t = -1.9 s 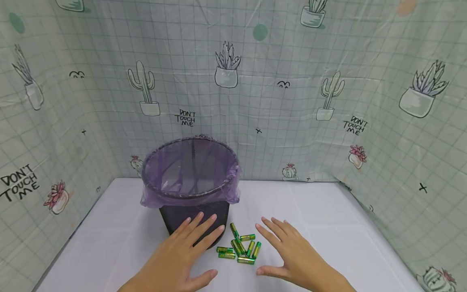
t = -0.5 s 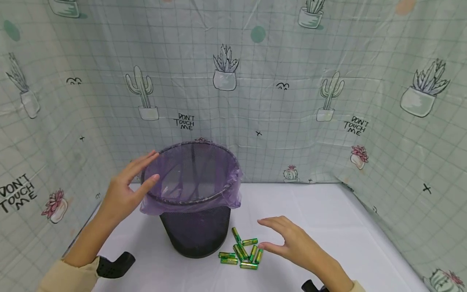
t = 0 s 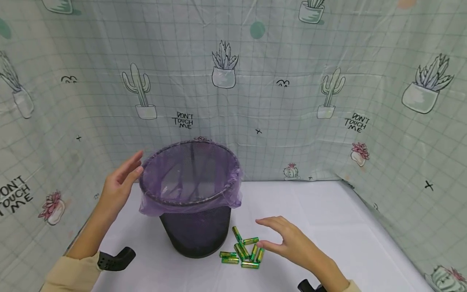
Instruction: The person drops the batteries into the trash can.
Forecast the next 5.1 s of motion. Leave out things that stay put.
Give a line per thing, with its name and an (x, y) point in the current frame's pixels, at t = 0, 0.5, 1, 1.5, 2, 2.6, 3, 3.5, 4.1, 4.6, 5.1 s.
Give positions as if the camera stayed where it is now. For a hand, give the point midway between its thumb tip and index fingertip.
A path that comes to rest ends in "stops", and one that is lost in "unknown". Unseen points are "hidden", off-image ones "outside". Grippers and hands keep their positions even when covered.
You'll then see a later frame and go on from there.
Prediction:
right hand: (259, 231) (258, 232) (262, 235) (266, 235) (264, 241) (262, 245) (261, 245) (260, 246) (261, 248) stops

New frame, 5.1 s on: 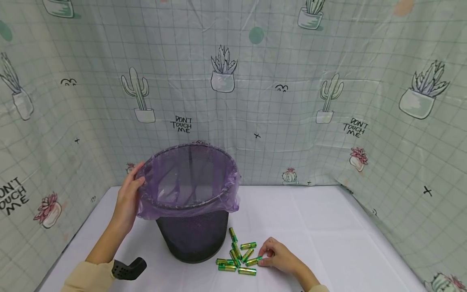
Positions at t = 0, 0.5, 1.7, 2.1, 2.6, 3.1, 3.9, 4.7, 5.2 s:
green and gold battery: (254, 261) (255, 261) (257, 237) (259, 217) (257, 189) (238, 175) (217, 191) hidden hidden
right hand: (260, 256) (262, 257) (264, 234) (267, 215) (265, 188) (246, 173) (220, 188) (215, 194) (217, 193)

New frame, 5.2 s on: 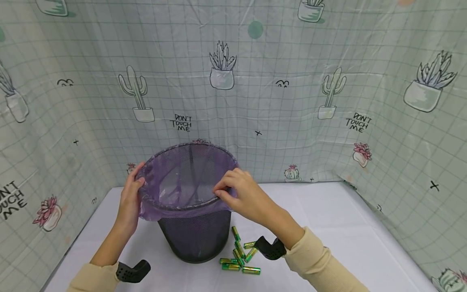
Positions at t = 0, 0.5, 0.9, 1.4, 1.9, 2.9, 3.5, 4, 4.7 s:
right hand: (218, 193) (230, 187) (242, 187) (249, 195) (255, 207) (258, 231) (257, 238) (256, 240) (256, 243)

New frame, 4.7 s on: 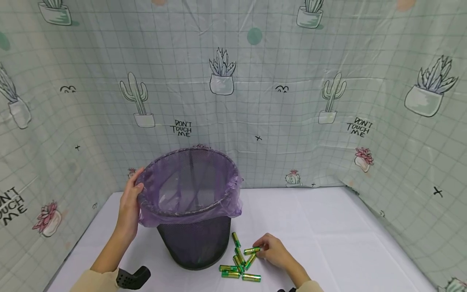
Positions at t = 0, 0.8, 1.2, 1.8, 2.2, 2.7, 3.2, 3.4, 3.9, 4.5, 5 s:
green and gold battery: (252, 251) (254, 249) (255, 241) (253, 225) (251, 216) (249, 202) (239, 193) (231, 191) (221, 195) (212, 199) hidden
right hand: (256, 249) (259, 249) (258, 239) (257, 224) (255, 217) (254, 205) (246, 195) (237, 193) (226, 194) (217, 198) (218, 198)

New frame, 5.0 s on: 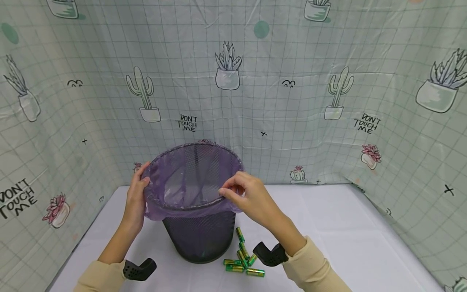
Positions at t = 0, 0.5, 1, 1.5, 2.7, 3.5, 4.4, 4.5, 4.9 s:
green and gold battery: (255, 273) (255, 273) (255, 273) (255, 273) (255, 273) (256, 272) (258, 257) (258, 253) (259, 242)
right hand: (224, 193) (240, 191) (253, 213) (259, 233) (260, 270) (263, 271) (262, 252) (262, 248) (262, 236)

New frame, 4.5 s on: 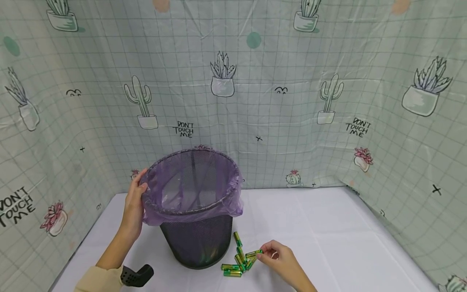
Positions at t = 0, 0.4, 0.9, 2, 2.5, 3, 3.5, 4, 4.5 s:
green and gold battery: (254, 254) (254, 242) (252, 219) (229, 190) (208, 194) (202, 199) hidden hidden hidden
right hand: (259, 251) (259, 239) (258, 217) (236, 189) (214, 193) (205, 200) (205, 202) (219, 197) (245, 208)

